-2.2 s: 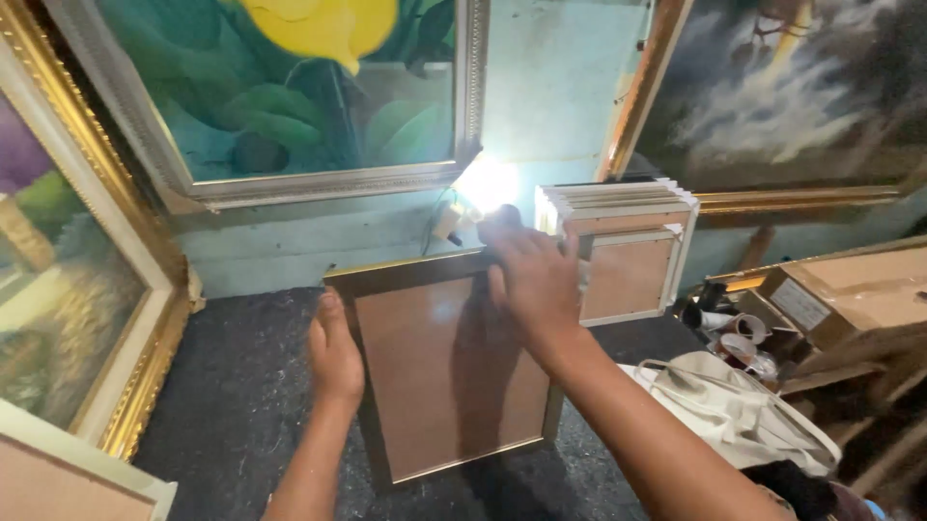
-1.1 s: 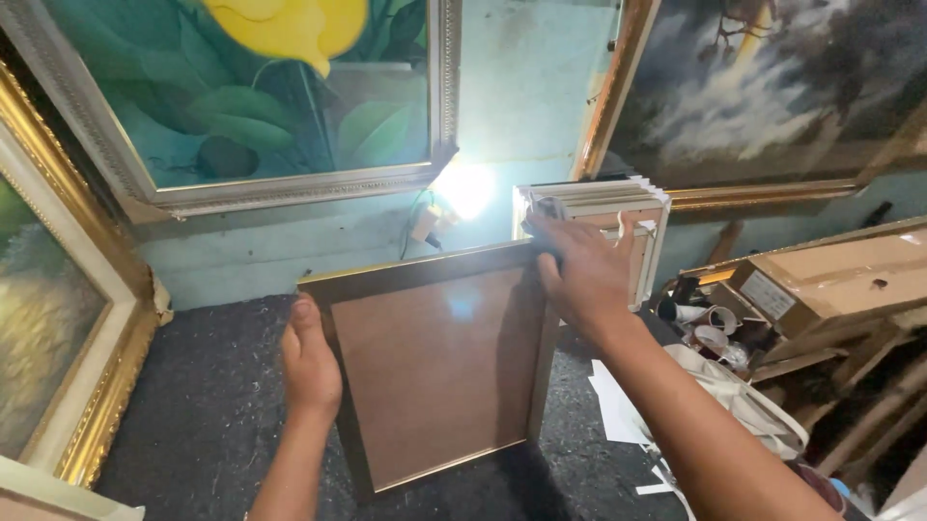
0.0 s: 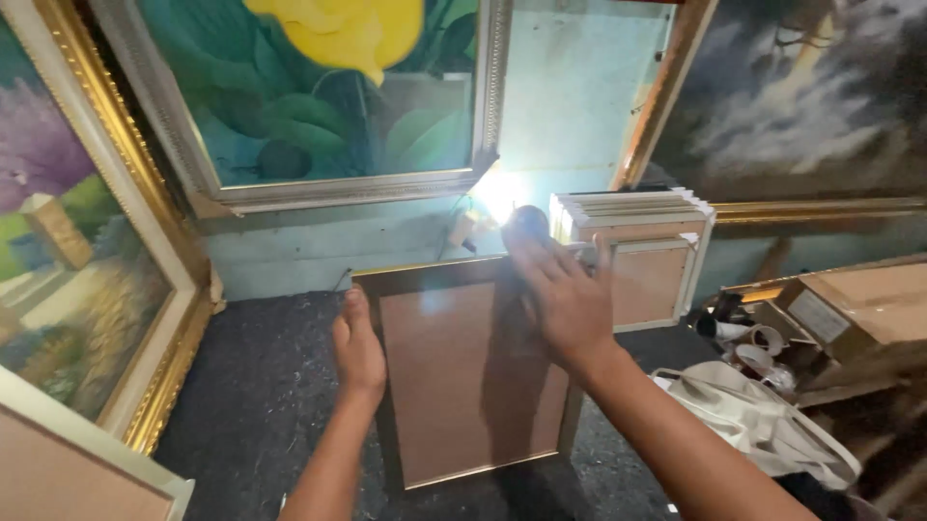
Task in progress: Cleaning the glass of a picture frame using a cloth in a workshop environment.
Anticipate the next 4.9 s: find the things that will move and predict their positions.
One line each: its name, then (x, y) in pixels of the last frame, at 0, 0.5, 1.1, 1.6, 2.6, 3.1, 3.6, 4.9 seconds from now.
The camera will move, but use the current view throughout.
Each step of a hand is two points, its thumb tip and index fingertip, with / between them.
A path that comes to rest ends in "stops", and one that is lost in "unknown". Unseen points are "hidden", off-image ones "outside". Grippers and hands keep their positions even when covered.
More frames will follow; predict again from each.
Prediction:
small gold picture frame with glass: (471, 373) (476, 368) (481, 371) (483, 371) (486, 393) (461, 405) (446, 404) (445, 405)
grey cleaning cloth: (527, 229) (490, 231) (420, 241) (613, 238) (468, 292) (391, 342) (585, 293) (526, 302)
left hand: (350, 296)/(363, 294) (347, 297)/(364, 294) (344, 290)/(380, 296) (350, 293)/(390, 299) (362, 365)/(385, 376) (283, 385)/(306, 390) (288, 383)/(334, 394) (273, 393)/(314, 373)
right hand: (527, 290)/(509, 247) (490, 304)/(470, 249) (417, 304)/(395, 257) (636, 251)/(608, 220) (388, 289)/(404, 316) (343, 365)/(350, 357) (581, 297)/(580, 304) (523, 346)/(506, 307)

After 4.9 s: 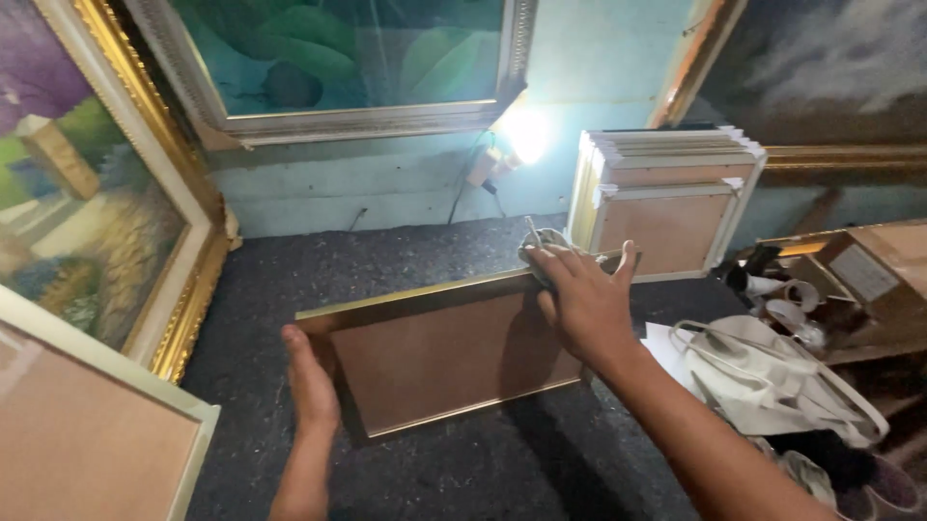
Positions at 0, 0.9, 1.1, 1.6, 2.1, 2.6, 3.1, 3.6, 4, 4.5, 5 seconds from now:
small gold picture frame with glass: (461, 352) (461, 346) (479, 340) (465, 339) (458, 341) (475, 342) (470, 342) (457, 345) (468, 347) (478, 349) (456, 347)
grey cleaning cloth: (550, 247) (464, 257) (341, 276) (468, 254) (617, 225) (363, 274) (444, 261) (623, 223) (426, 259) (344, 280) (621, 229)
left hand: (286, 333)/(327, 314) (295, 299)/(312, 312) (285, 300)/(308, 303) (290, 299)/(311, 312) (293, 322)/(326, 321) (299, 309)/(324, 314) (296, 301)/(319, 312) (295, 318)/(334, 331) (291, 313)/(317, 317) (301, 310)/(329, 320) (296, 323)/(325, 326)
right hand: (545, 294)/(529, 252) (455, 315)/(435, 268) (341, 334)/(311, 293) (462, 317)/(439, 262) (622, 265)/(600, 232) (366, 321)/(338, 288) (437, 315)/(412, 270) (622, 255)/(604, 232) (428, 315)/(402, 273) (353, 342)/(319, 298) (616, 263)/(601, 238)

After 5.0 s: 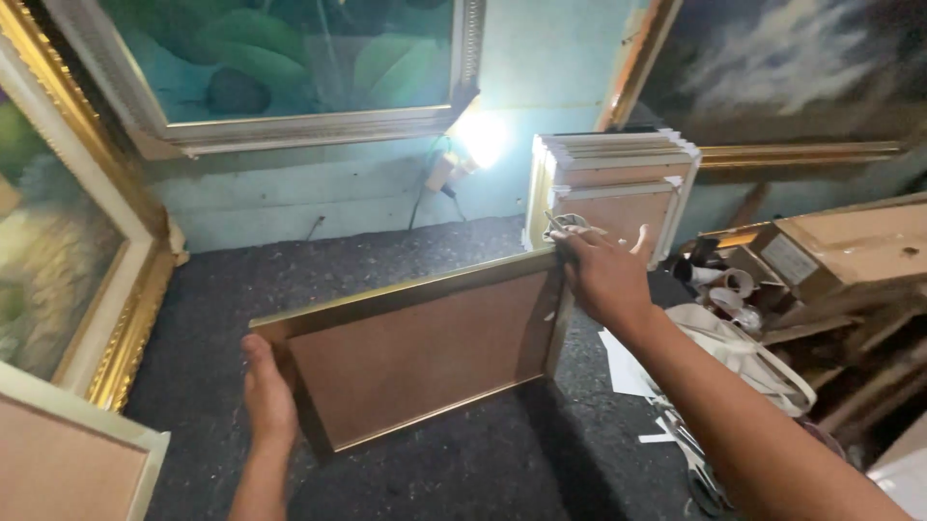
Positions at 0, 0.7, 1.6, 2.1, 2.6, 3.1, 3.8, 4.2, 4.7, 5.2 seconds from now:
small gold picture frame with glass: (420, 352) (439, 349) (417, 355) (425, 343) (446, 345) (425, 353) (435, 348) (447, 350) (422, 354) (436, 367)
grey cleaning cloth: (574, 229) (361, 273) (554, 229) (471, 238) (293, 295) (516, 243) (391, 268) (277, 300) (545, 233) (503, 223)
left hand: (251, 337)/(283, 339) (245, 325)/(279, 334) (251, 335)/(294, 342) (250, 312)/(279, 325) (245, 319)/(291, 326) (245, 333)/(280, 338) (240, 339)/(268, 340) (243, 335)/(293, 340) (245, 330)/(279, 344) (262, 361)/(283, 370)
right hand: (571, 261)/(555, 238) (364, 324)/(336, 289) (551, 260)/(536, 238) (476, 277)/(448, 251) (286, 345)/(253, 313) (511, 279)/(494, 251) (385, 319)/(363, 281) (278, 354)/(242, 317) (546, 274)/(530, 243) (529, 159)/(484, 185)

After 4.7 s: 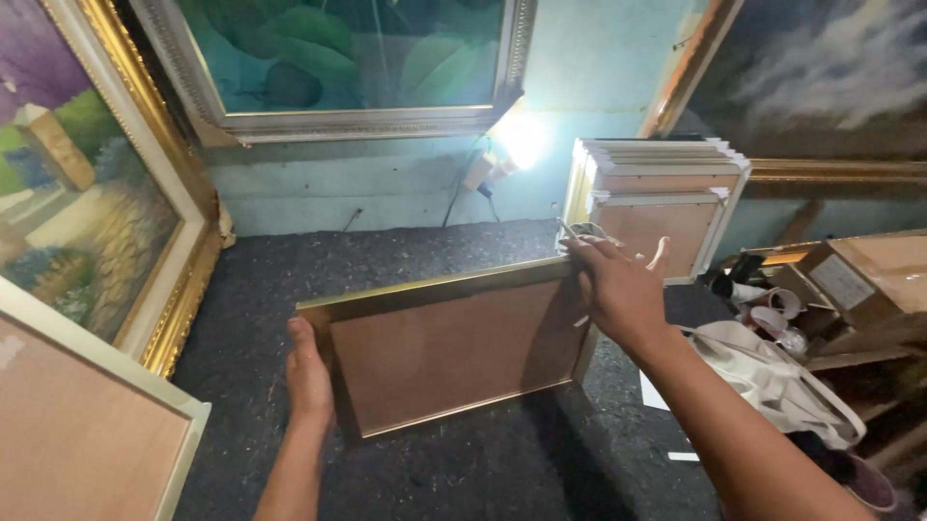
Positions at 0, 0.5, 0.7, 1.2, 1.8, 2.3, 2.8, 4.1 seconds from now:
small gold picture frame with glass: (456, 347) (469, 361) (473, 361) stops
grey cleaning cloth: (587, 236) (548, 223) (487, 213) (454, 225) (454, 256) (423, 235) (444, 213) (611, 222)
left hand: (295, 309)/(321, 326) (307, 340)/(325, 351) (342, 325)/(331, 327) (484, 231)/(443, 222) (458, 230)/(426, 221) (366, 176)/(407, 187) (398, 193)/(376, 224) (302, 288)/(332, 321)
right hand: (585, 277)/(570, 245) (580, 160)/(531, 184) (496, 189)/(471, 170) (462, 210)/(467, 182) (489, 201)/(498, 189) (451, 181)/(448, 210) (475, 199)/(471, 190) (633, 266)/(629, 211)

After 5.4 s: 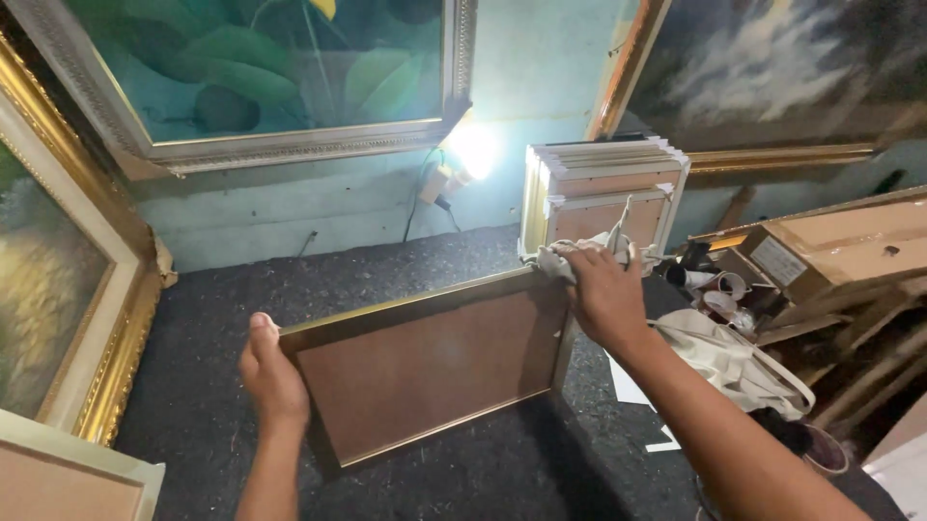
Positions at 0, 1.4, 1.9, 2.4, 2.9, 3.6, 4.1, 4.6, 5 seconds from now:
small gold picture frame with glass: (432, 369) (439, 368) (470, 334) (405, 333) (345, 375) (442, 348) (443, 351) (442, 348) (447, 332)
grey cleaning cloth: (582, 255) (577, 253) (595, 207) (406, 173) (445, 198) (325, 268) (514, 196) (497, 194) (329, 244)
left hand: (263, 320)/(296, 347) (234, 335)/(272, 328) (258, 351)/(290, 370) (218, 351)/(226, 341) (191, 342)/(220, 319) (260, 295)/(305, 277) (305, 288)/(317, 332) (295, 292)/(339, 301) (281, 283)/(324, 288)
right hand: (572, 289)/(559, 251) (594, 265)/(582, 248) (646, 203)/(616, 252) (413, 174)/(410, 169) (436, 212)/(431, 216) (275, 313)/(277, 281) (496, 213)/(480, 203) (454, 225)/(467, 216) (283, 276)/(296, 252)

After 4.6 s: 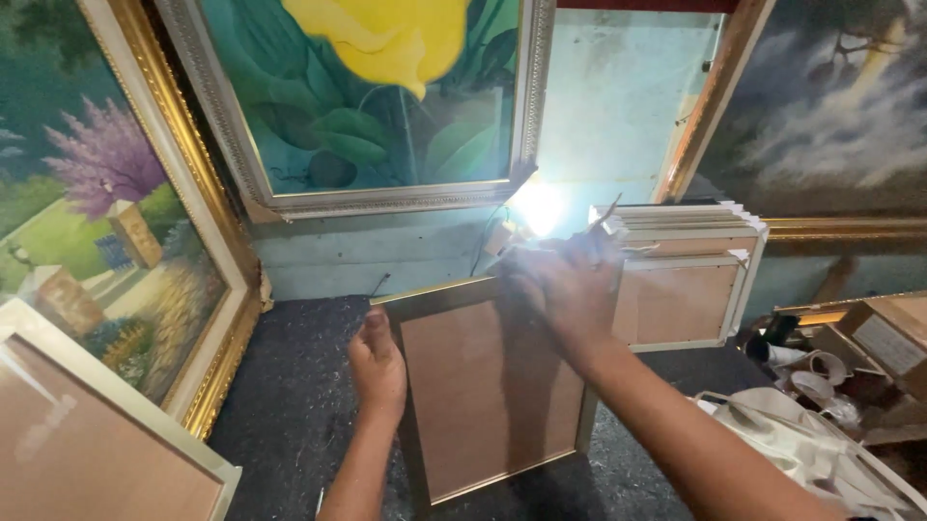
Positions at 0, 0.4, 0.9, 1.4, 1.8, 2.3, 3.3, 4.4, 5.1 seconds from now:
small gold picture frame with glass: (490, 388) (495, 371) (491, 379) (492, 374) (490, 374) (507, 381) (472, 482) outside outside
grey cleaning cloth: (550, 249) (400, 283) (600, 244) (432, 279) (454, 273) (624, 249) (584, 450) (351, 513) (372, 449)
left hand: (367, 323)/(402, 335) (357, 313)/(392, 321) (363, 313)/(396, 328) (357, 312)/(386, 322) (359, 315)/(388, 322) (421, 356)/(414, 398) (343, 463)/(376, 460) outside outside
right hand: (509, 274)/(522, 267) (361, 306)/(373, 288) (576, 250)/(584, 245) (405, 303)/(415, 283) (445, 292)/(447, 262) (641, 249)/(629, 237) (571, 462)/(580, 449) outside/(324, 512) (345, 471)/(359, 442)

